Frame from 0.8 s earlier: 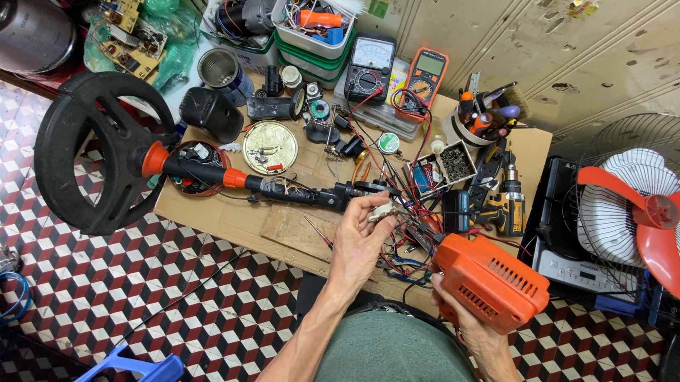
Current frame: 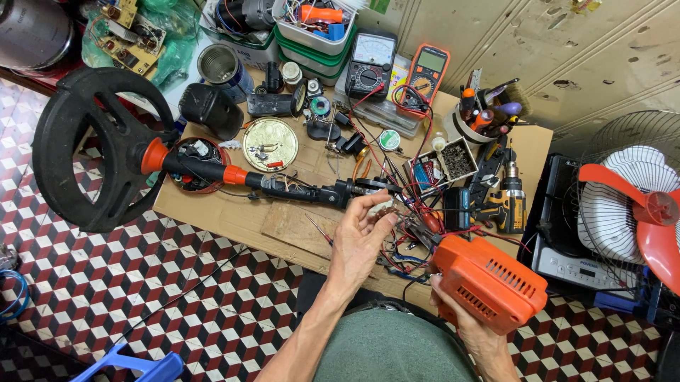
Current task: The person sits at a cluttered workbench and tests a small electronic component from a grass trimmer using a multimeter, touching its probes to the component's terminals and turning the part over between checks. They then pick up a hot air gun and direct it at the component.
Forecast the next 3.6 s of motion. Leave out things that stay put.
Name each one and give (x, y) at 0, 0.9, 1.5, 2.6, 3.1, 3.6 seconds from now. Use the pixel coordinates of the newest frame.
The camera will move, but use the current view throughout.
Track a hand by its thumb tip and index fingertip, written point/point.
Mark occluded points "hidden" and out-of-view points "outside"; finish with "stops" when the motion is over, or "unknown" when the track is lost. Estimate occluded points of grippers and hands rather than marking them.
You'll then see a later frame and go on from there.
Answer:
orange soldering gun: (486, 281) (479, 290) (460, 271) (442, 273) stops
small brown component with metal terminals: (382, 209) (384, 220) (379, 236) (316, 231) (292, 219) (308, 224)
left hand: (393, 220)/(387, 199) (384, 222)/(382, 211) (378, 241)/(372, 225) (308, 230)/(313, 224) (284, 220)/(292, 212) (273, 201)/(272, 173)
right hand: (437, 283)/(446, 259) (471, 310)/(500, 306) (465, 290)/(485, 267) (334, 227)/(324, 228) (306, 218)/(299, 216) (314, 227)/(314, 223)

